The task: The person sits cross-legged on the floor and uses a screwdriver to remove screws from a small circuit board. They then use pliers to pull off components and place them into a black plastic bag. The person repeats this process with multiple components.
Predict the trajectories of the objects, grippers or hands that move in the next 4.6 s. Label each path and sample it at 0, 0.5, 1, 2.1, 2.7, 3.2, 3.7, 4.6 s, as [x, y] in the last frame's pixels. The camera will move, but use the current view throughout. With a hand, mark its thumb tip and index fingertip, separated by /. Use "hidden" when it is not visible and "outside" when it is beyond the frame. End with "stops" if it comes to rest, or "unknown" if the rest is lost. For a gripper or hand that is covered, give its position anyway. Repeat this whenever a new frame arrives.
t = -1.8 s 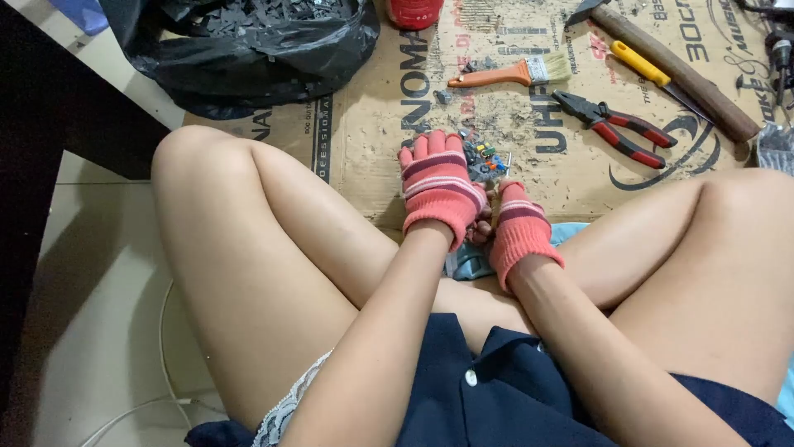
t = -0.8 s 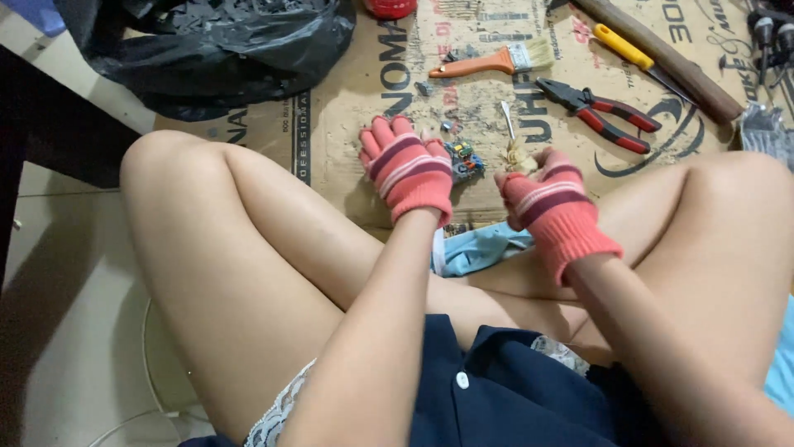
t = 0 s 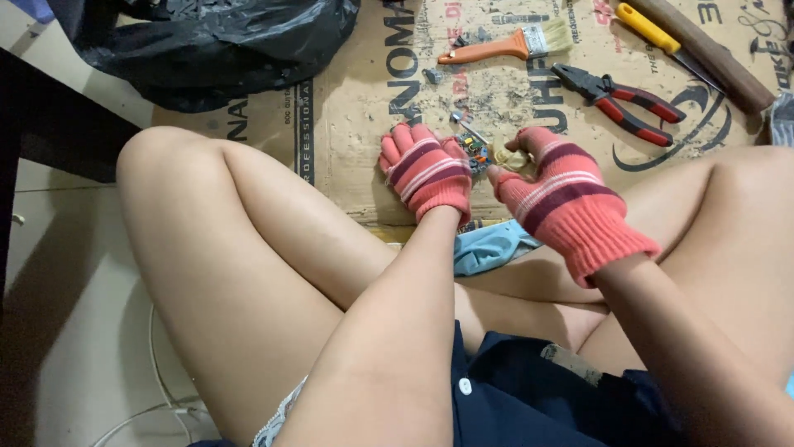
small circuit board: [470, 154] [467, 153] [469, 155] [464, 139] stops
screwdriver with wrapped handle: [502, 153] [500, 164] [510, 156] [481, 148] [481, 136] [482, 143] [482, 149] [488, 166]
left hand: [451, 142]/[428, 142] [454, 148]/[430, 141] [444, 145]/[431, 137] [449, 141]/[429, 131] stops
right hand: [507, 177]/[509, 149] [502, 180]/[508, 161] [513, 164]/[521, 153] [486, 150]/[498, 150] [481, 135]/[491, 135] [485, 176]/[494, 156] [484, 150]/[498, 155] [485, 175]/[506, 172]

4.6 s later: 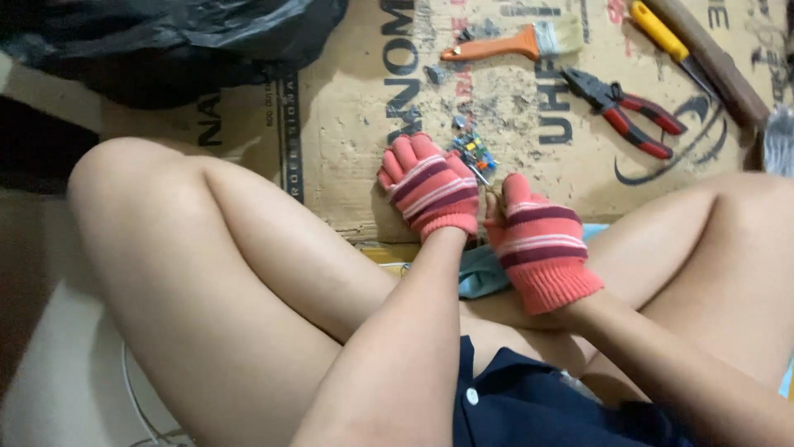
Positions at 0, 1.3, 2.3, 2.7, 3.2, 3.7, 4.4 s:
screwdriver with wrapped handle: [493, 194] [499, 196] [527, 197] [515, 225] [518, 176] [491, 182] [497, 198]
left hand: [454, 160]/[428, 147] [418, 104]/[405, 92] [432, 116]/[419, 88] [462, 185]/[439, 136] [427, 130]/[413, 142] [429, 134]/[416, 142] [438, 128]/[423, 134]
right hand: [489, 204]/[511, 202] [484, 197]/[500, 218] [512, 205]/[523, 202] [504, 224]/[496, 206] [519, 170]/[518, 182] [480, 188]/[482, 186] [487, 213]/[503, 196]

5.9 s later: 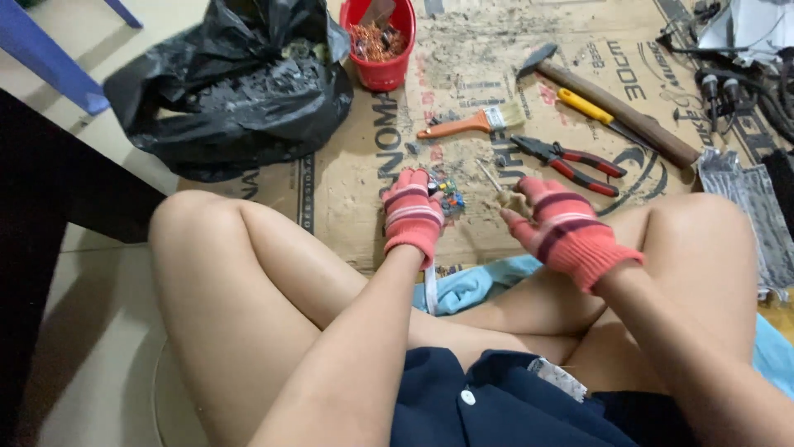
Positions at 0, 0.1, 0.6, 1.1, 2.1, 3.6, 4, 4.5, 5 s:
small circuit board: [443, 197] [442, 199] [443, 199] [447, 199] [450, 193] [399, 146] [394, 137] [410, 137] [439, 151]
red and black pliers: [564, 161] [564, 161] [564, 161] [564, 161] [564, 161] [556, 150] [471, 195] [462, 216] [481, 209]
black cylindrical capacitor: [433, 187] [433, 187] [433, 187] [433, 187] [433, 187] [405, 152] [400, 139] [421, 148] [445, 160]
left hand: [441, 196]/[427, 182] [445, 199]/[429, 182] [434, 209]/[435, 179] [434, 215]/[439, 179] [438, 209]/[442, 177] [391, 160]/[393, 164] [408, 169]/[405, 162] [434, 166]/[420, 138] [425, 185]/[428, 143]
right hand: [506, 216]/[513, 189] [524, 208]/[528, 180] [567, 305]/[545, 289] [547, 254]/[536, 240] [533, 234]/[528, 223] [544, 144]/[571, 183] [480, 229]/[440, 219] [483, 250]/[437, 232] [514, 239]/[462, 229]

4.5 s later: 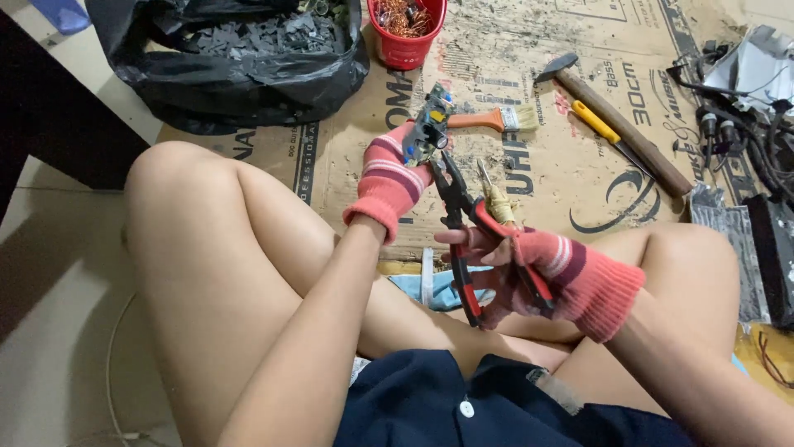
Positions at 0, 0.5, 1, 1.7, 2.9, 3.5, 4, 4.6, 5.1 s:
small circuit board: [428, 127] [460, 148] [458, 175] [430, 177] [428, 159] [404, 140] [418, 153] [411, 126] [433, 196]
red and black pliers: [471, 221] [492, 218] [501, 228] [504, 155] [495, 185] [463, 179] [483, 183] [459, 186] [498, 184]
black cylindrical capacitor: [438, 140] [466, 159] hidden hidden hidden hidden hidden hidden hidden
left hand: [449, 163]/[438, 130] [437, 181]/[450, 137] [437, 190]/[451, 157] [434, 206]/[438, 190] [430, 200]/[426, 191] [415, 172]/[393, 141] [426, 189]/[417, 182] [420, 166]/[396, 126] [433, 231]/[434, 226]
right hand: [494, 262]/[442, 234] [527, 256]/[469, 235] [536, 270]/[509, 259] [514, 187]/[526, 170] [498, 207]/[509, 212] [462, 212]/[461, 209] [489, 217]/[488, 217] [478, 240]/[463, 221] [509, 212]/[518, 208]

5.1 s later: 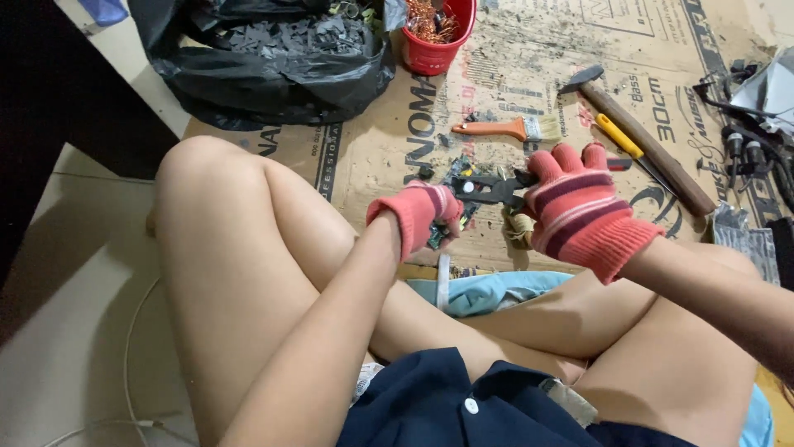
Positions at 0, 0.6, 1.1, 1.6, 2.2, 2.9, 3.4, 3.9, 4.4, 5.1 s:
small circuit board: [454, 199] [450, 165] [431, 142] [457, 244] [467, 152] [423, 160] [439, 199] [427, 192] [414, 184] [414, 184]
red and black pliers: [521, 190] [513, 198] [483, 185] [527, 218] [510, 205] [533, 191] [519, 246] [504, 264] [505, 260] [499, 259]
black cylindrical capacitor: hidden hidden hidden hidden hidden [474, 148] [523, 198] [488, 210] [485, 205] [482, 211]
left hand: [453, 233]/[454, 228] [453, 233]/[451, 224] [450, 215]/[439, 204] [449, 259]/[449, 261] [467, 232]/[461, 214] [447, 183]/[436, 162] [464, 165]/[451, 152] [483, 155]/[478, 185] [488, 180]/[474, 201] [486, 185]/[472, 198]
right hand: [531, 219]/[541, 215] [496, 220]/[511, 212] [496, 220]/[487, 225] [572, 215]/[554, 205] [518, 253]/[500, 232] [549, 226]/[523, 236] [529, 260]/[493, 221] [540, 287]/[489, 268] [534, 279]/[492, 260] [525, 273]/[486, 258]

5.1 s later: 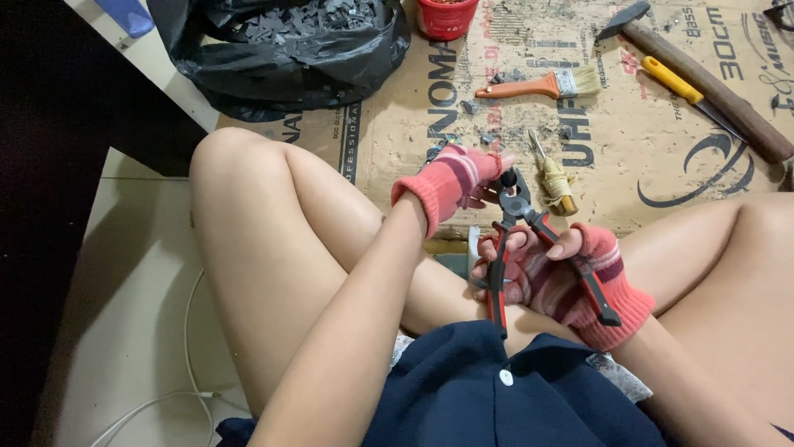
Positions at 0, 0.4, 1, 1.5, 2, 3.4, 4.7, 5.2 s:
red and black pliers: [525, 225] [525, 223] [525, 223] [520, 220] [521, 221] [605, 212] [588, 144] [588, 144]
left hand: [513, 149]/[501, 166] [514, 151]/[505, 160] [515, 147]/[503, 158] [490, 132]/[483, 156] [509, 154]/[489, 161] outside [514, 170]/[497, 108] [504, 159]/[486, 102]
right hand: [555, 237]/[510, 225] [556, 238]/[517, 228] [563, 250]/[538, 246] [552, 235]/[484, 217] [551, 234]/[484, 219] [584, 226]/[550, 188] [473, 183]/[464, 181] [469, 158]/[465, 182]

